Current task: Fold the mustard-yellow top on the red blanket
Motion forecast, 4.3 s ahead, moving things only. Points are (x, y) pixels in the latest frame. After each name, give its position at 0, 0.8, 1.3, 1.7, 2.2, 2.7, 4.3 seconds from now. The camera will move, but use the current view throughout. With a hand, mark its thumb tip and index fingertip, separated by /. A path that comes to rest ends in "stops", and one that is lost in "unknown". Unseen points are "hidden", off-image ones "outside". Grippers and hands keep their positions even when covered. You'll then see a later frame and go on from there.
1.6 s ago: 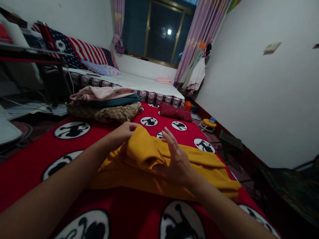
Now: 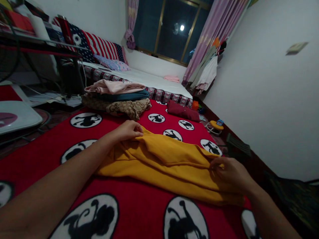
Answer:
mustard-yellow top: (167, 163) (171, 164) (167, 163) (169, 163) (165, 165) (157, 162) (153, 152)
left hand: (144, 133)/(142, 133) (160, 140)/(163, 138) (125, 132)/(129, 128) (131, 128)/(131, 128) (169, 165)/(171, 149) (168, 162)/(169, 161) (129, 79)/(141, 85)
right hand: (216, 163)/(211, 165) (182, 148)/(182, 141) (175, 150)/(173, 148) (175, 151)/(172, 149) (174, 152)/(172, 145) (214, 154)/(221, 150) (177, 112)/(176, 111)

